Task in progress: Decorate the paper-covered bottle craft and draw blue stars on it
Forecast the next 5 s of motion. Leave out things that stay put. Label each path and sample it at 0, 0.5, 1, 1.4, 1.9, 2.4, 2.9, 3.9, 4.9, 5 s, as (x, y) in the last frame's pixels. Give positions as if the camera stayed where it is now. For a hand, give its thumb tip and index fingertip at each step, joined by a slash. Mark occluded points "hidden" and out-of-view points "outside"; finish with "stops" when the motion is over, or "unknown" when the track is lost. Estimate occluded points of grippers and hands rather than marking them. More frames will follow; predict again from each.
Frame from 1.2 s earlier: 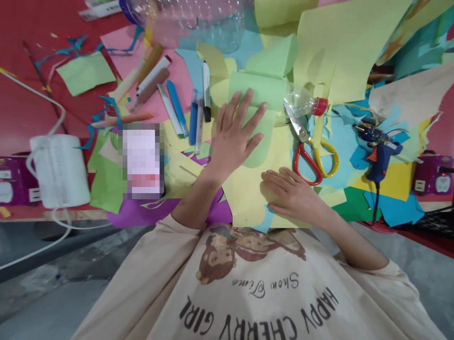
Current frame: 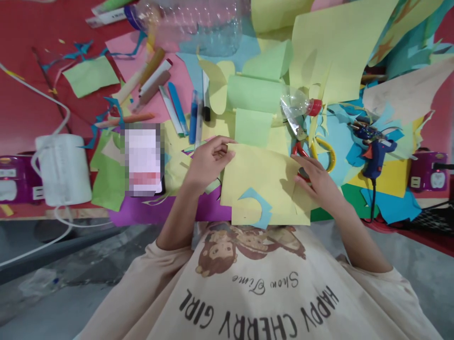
yellow paper sheet: (264, 179) (273, 173) (278, 158) (282, 158) (275, 164) (281, 179) (287, 168) (273, 193) (264, 191) (264, 191)
curved light blue paper scrap: (257, 196) (257, 196) (278, 188) (274, 181) (246, 173) (208, 162) stops
left hand: (235, 153)/(235, 147) (224, 142)/(225, 141) (266, 195)/(278, 179) (259, 190)/(269, 181) (263, 181)/(262, 183) (202, 171)/(216, 152) (247, 171)/(240, 147) (252, 168)/(255, 165) (241, 163)/(255, 162) (246, 173)/(263, 166)
right hand: (293, 177)/(288, 157) (317, 188)/(294, 158) (305, 164)/(303, 160) (306, 166)/(306, 161) (299, 167)/(299, 163) (309, 181)/(308, 175) (310, 192)/(311, 195) (294, 171)/(284, 161) (279, 179)/(267, 166) (279, 180)/(266, 167)

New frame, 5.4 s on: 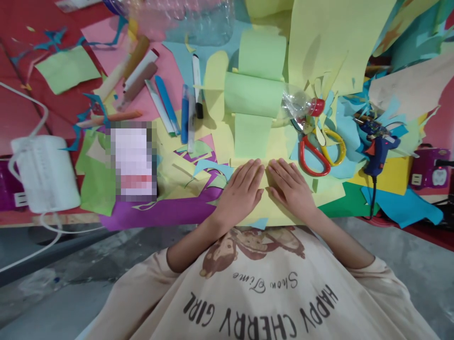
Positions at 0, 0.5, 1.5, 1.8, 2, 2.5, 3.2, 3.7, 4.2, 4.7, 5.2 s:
left hand: (260, 187)/(265, 166) (240, 189)/(243, 169) (266, 187)/(267, 163) (267, 188)/(267, 164) (265, 188)/(267, 164) (264, 188)/(269, 166) (267, 188)/(270, 166) (266, 187)/(270, 166) (265, 187)/(270, 166) stops
right hand: (270, 185)/(265, 167) (269, 186)/(265, 164) (269, 184)/(267, 164) (272, 187)/(271, 163) (273, 192)/(279, 166) (274, 191)/(278, 169) (274, 188)/(272, 163) (273, 188)/(273, 163) (273, 189)/(273, 164) (276, 181)/(268, 176) (288, 177)/(279, 166)

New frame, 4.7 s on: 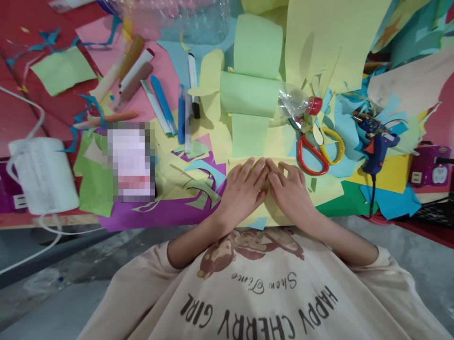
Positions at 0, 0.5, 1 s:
yellow paper sheet: (265, 198) (267, 191) (262, 189)
left hand: (262, 186)/(268, 166) (262, 187)/(265, 167) (240, 185)/(243, 168)
right hand: (274, 181)/(266, 175) (286, 176)/(277, 166) (294, 176)/(283, 168)

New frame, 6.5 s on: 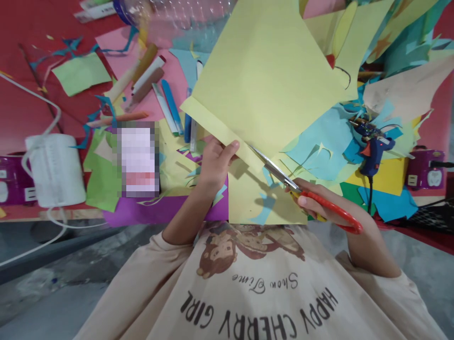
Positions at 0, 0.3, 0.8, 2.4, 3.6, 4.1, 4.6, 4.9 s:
yellow paper sheet: (260, 83) (260, 83) (261, 88) hidden (253, 116) (266, 153) (275, 181) (276, 171)
red and yellow handled scissors: (300, 192) (299, 192) (300, 193) (296, 196) (297, 196) (336, 166) (329, 162) (329, 162)
right hand: (293, 197)/(292, 201) (293, 199)/(296, 201) (294, 203)/(292, 201) (295, 206)/(287, 202) (299, 211)/(291, 204) (321, 166)/(333, 160) (336, 159)/(337, 148) (284, 183)/(275, 172)

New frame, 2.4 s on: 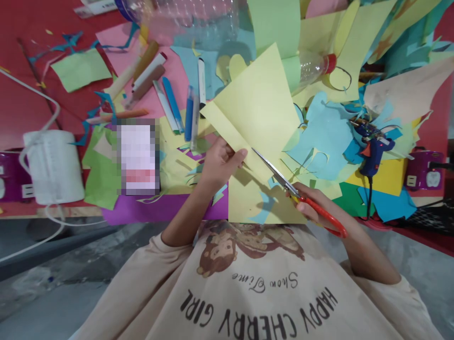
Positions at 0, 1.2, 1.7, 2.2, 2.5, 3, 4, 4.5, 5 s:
yellow paper sheet: hidden (255, 115) (267, 152) (276, 180) (276, 171) (275, 171) (274, 177) stops
red and yellow handled scissors: (297, 195) (298, 195) (336, 166) (329, 162) stops
right hand: (296, 205)/(287, 201) (299, 210)/(291, 203) (322, 166)/(333, 160) (337, 159)/(337, 148) (285, 182)/(276, 171) (253, 172)/(254, 179) (251, 142)/(255, 143) (256, 145)/(242, 145) (250, 152)/(243, 145)

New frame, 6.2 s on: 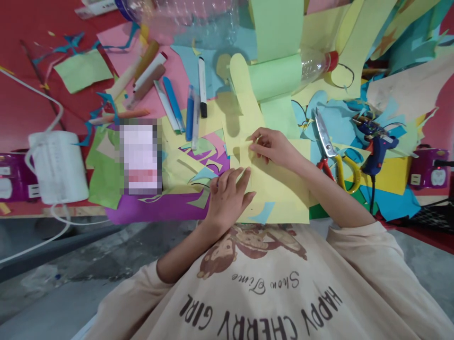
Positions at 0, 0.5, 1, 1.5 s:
yellow paper sheet: (275, 177) (276, 169) (277, 176) (266, 159)
left hand: (250, 189)/(248, 170) (238, 172)/(242, 169) (248, 183)/(251, 169) (239, 170)/(237, 153)
right hand: (249, 147)/(253, 146) (253, 193)/(248, 195) (254, 210)/(247, 207) (334, 173)/(341, 154)

